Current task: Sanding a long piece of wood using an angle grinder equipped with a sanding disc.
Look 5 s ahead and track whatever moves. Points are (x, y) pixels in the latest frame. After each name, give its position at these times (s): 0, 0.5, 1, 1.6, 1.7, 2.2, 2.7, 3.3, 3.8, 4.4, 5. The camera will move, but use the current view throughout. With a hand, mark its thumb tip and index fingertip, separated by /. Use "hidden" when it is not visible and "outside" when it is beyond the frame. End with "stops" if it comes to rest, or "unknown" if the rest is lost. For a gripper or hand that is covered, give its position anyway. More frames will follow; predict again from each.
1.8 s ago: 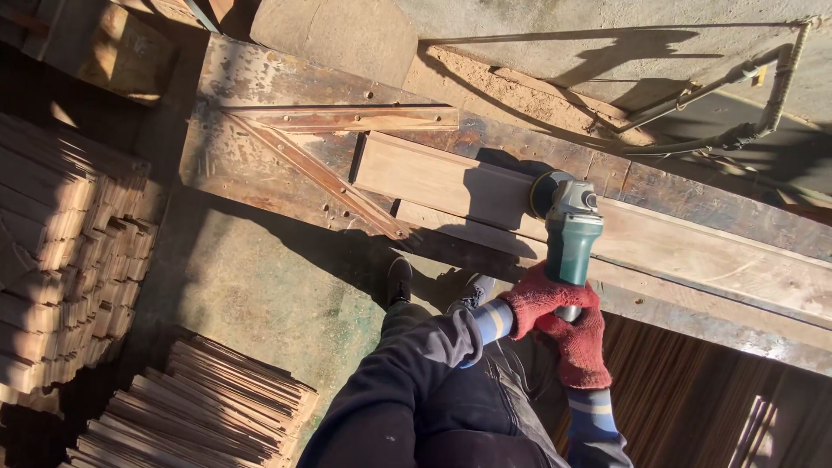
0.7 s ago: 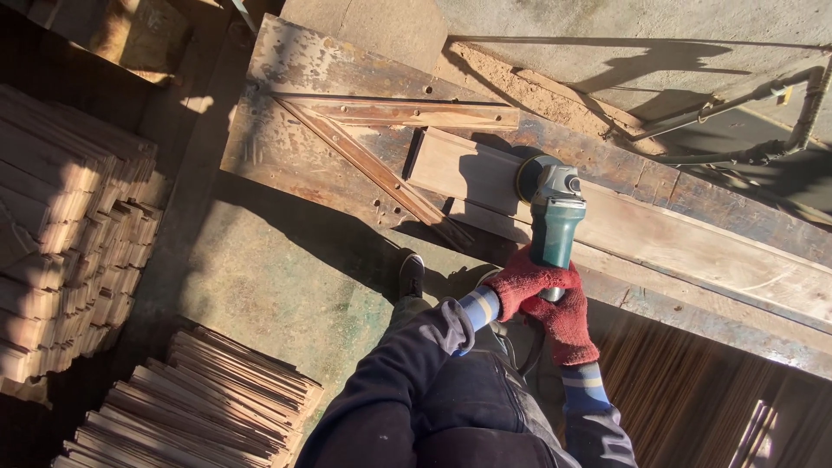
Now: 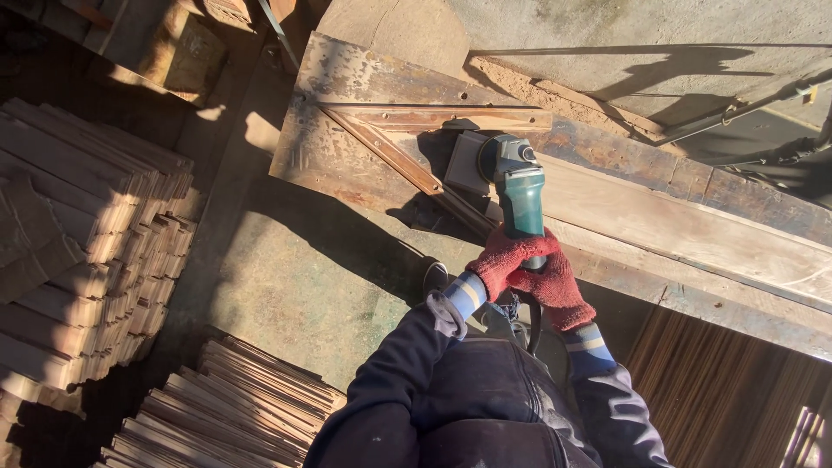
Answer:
teal angle grinder: (520, 191) (501, 185) (556, 201) (656, 235) (674, 238) (757, 278) (740, 272) (663, 248) (573, 217) (485, 187) (514, 204)
left hand: (556, 241)/(540, 229) (538, 234)/(525, 224) (586, 252)/(570, 239) (676, 294)/(654, 273) (695, 299)/(672, 277) (772, 341)/(741, 315) (769, 335)/(738, 310) (699, 307)/(671, 286) (607, 273)/(588, 255) (524, 237)/(511, 226) (547, 250)/(532, 239)
right hand: (501, 277)/(534, 223) (489, 273)/(515, 219) (523, 281)/(559, 231) (616, 300)/(651, 269) (631, 301)/(664, 271) (705, 329)/(734, 315) (695, 326)/(728, 310) (628, 312)/(658, 286) (541, 295)/(576, 252) (478, 271)/(502, 219) (497, 282)/(526, 233)

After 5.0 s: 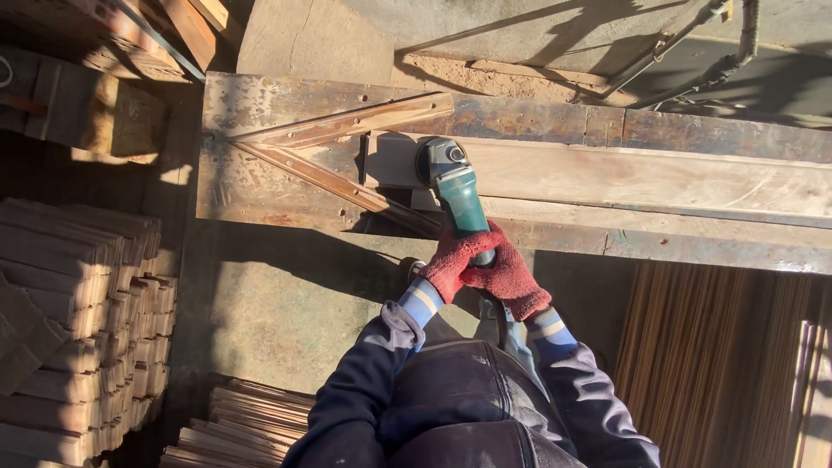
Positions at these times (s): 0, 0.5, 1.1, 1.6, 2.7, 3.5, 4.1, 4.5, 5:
teal angle grinder: (458, 192) (590, 199) (692, 194) (734, 206) (513, 190) (419, 174) (422, 180) (418, 179) (538, 182)
left hand: (499, 231)/(486, 222) (626, 252)/(602, 238) (736, 248)/(706, 234) (778, 263)/(743, 245) (554, 232)/(539, 222) (461, 213)/(453, 206) (463, 220)/(455, 214) (462, 216)/(453, 208) (577, 231)/(560, 220)
right hand: (458, 273)/(479, 218) (572, 283)/(595, 234) (668, 271)/(690, 232) (705, 281)/(736, 251) (508, 277)/(532, 218) (434, 254)/(451, 199) (424, 264)/(447, 207) (421, 259)/(446, 203) (521, 261)/(553, 215)

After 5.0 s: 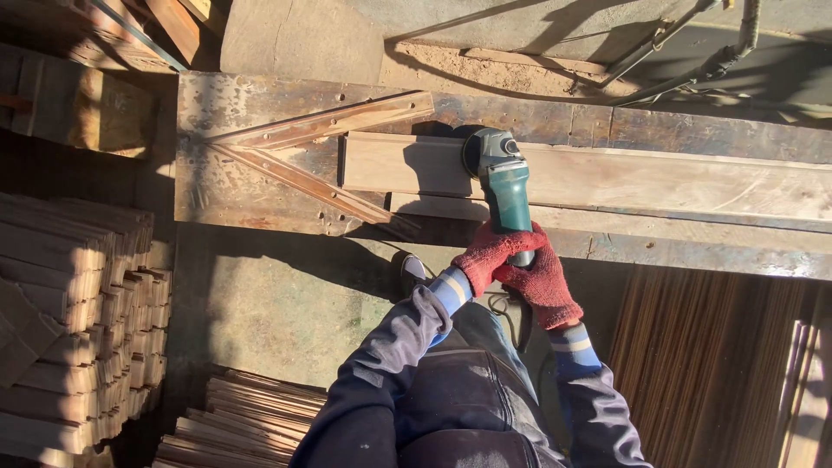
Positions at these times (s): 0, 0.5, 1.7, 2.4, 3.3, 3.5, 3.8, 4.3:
teal angle grinder: (506, 186) (612, 196) (480, 210) (681, 236) (500, 232) (451, 227) (387, 216) (429, 217)
left hand: (543, 237)/(530, 225) (641, 255)/(619, 236) (509, 261)/(493, 246) (700, 297)/(673, 274) (529, 289)/(517, 266) (482, 283)/(474, 263) (423, 263)/(419, 251) (464, 265)/(455, 252)
right hand: (486, 267)/(522, 220) (574, 269)/(613, 239) (454, 283)/(493, 241) (637, 298)/(672, 278) (471, 303)/(514, 264) (428, 305)/(471, 261) (368, 303)/(407, 244) (405, 300)/(443, 247)

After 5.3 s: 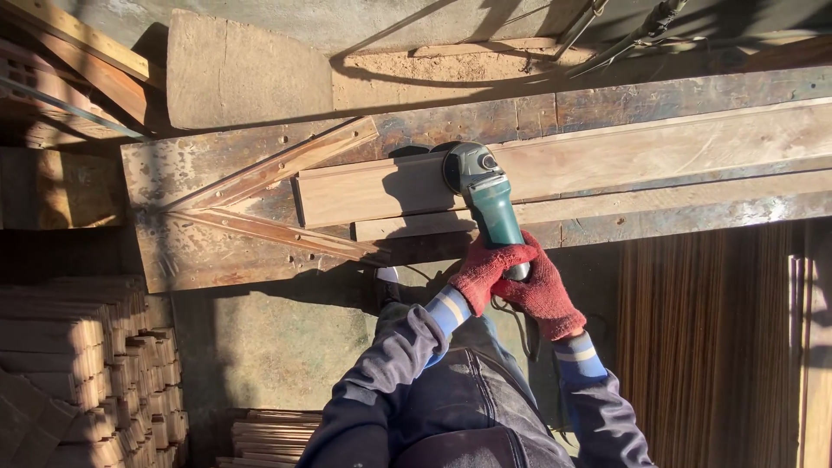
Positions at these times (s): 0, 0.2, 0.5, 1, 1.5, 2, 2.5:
teal angle grinder: (490, 202) (514, 201) (421, 208) (394, 208) (569, 195) (666, 193) (522, 201)
left hand: (534, 246)/(517, 232) (551, 254)/(534, 236) (468, 249)/(451, 237) (445, 242)/(417, 237) (608, 239)/(583, 228) (698, 245)/(668, 228) (578, 238)/(539, 232)
right hand: (479, 286)/(509, 232) (484, 285)/(523, 236) (418, 293)/(447, 234) (408, 295)/(425, 230) (568, 279)/(589, 225) (640, 270)/(668, 235) (548, 288)/(557, 223)

